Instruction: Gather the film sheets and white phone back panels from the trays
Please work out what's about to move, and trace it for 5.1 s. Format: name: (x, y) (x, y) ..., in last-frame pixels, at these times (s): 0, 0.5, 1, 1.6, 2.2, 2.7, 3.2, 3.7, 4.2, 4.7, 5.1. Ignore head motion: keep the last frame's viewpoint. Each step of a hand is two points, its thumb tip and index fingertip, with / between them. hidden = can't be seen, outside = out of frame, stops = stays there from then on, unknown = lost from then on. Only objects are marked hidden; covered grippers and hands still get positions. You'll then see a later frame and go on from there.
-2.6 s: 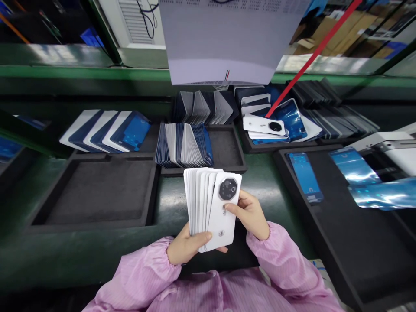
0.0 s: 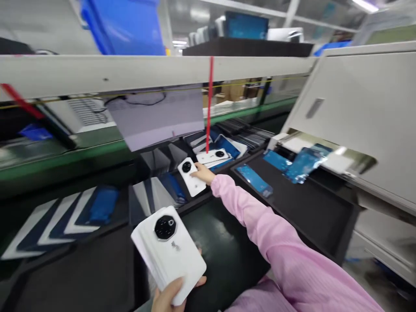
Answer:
stack of white phone back panels: (169, 253) (168, 255) (169, 254) (173, 246) (174, 242) (174, 241) (170, 239) (174, 238) (175, 241) (164, 245) (167, 240)
white phone back panel: (192, 177) (184, 180) hidden hidden hidden hidden hidden hidden hidden hidden hidden
white phone back panel: hidden hidden hidden hidden hidden hidden hidden hidden hidden (189, 223) (223, 209)
left hand: (180, 274)/(184, 254) (179, 277)/(179, 243) (180, 276)/(181, 241) (182, 267)/(190, 251) (184, 263)/(190, 249) (169, 254)/(182, 237) (176, 257)/(177, 235) (180, 264)/(189, 248) (184, 261)/(190, 244) (181, 260)/(186, 244) (178, 260)/(184, 240)
right hand: (191, 174)/(189, 167) (177, 174)/(178, 172) (175, 187)/(174, 185) (184, 241)/(181, 232) (186, 238)/(183, 229) (185, 235)/(184, 227) (187, 230)/(186, 222) (197, 213)/(199, 197) (187, 238)/(190, 236) (194, 220)/(194, 218) (225, 210)/(226, 206)

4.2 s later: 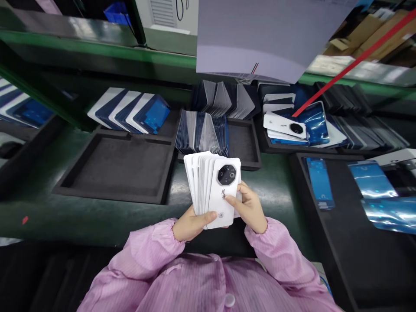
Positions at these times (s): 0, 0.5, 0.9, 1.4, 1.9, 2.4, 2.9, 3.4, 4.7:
stack of white phone back panels: (213, 191) (204, 188) (208, 186) (219, 197) (227, 205) (229, 206) (221, 202) (213, 199) (188, 195)
white phone back panel: hidden (235, 186) (273, 196) (257, 208) stops
white phone back panel: hidden hidden hidden hidden hidden (227, 181) (292, 139) (272, 219) (272, 219)
left hand: (218, 214)/(226, 203) (217, 212)/(223, 201) (214, 210)/(223, 196) (221, 225)/(232, 215) (226, 234)/(236, 226) (225, 235)/(232, 226) (225, 224)/(226, 211) (221, 224)/(213, 197) (199, 224)/(192, 192)
right hand: (226, 197)/(228, 196) (241, 186)/(240, 184) (273, 197)/(274, 194) (261, 177)/(257, 173) (224, 172)/(226, 173) (224, 154)/(226, 158) (331, 125)/(325, 126) (286, 228)/(281, 235) (331, 284)/(338, 267)

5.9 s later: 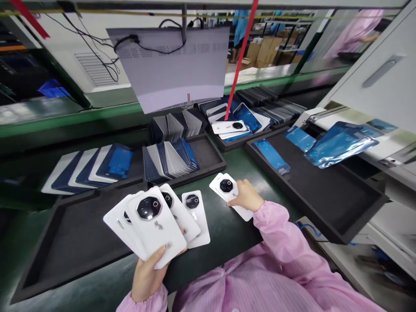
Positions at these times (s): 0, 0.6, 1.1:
white phone back panel: (235, 196) (237, 164) hidden
left hand: (166, 242)/(153, 219) (166, 242)/(157, 222) (170, 242)/(161, 220)
right hand: (228, 205)/(236, 189) (237, 152)/(224, 161) unknown

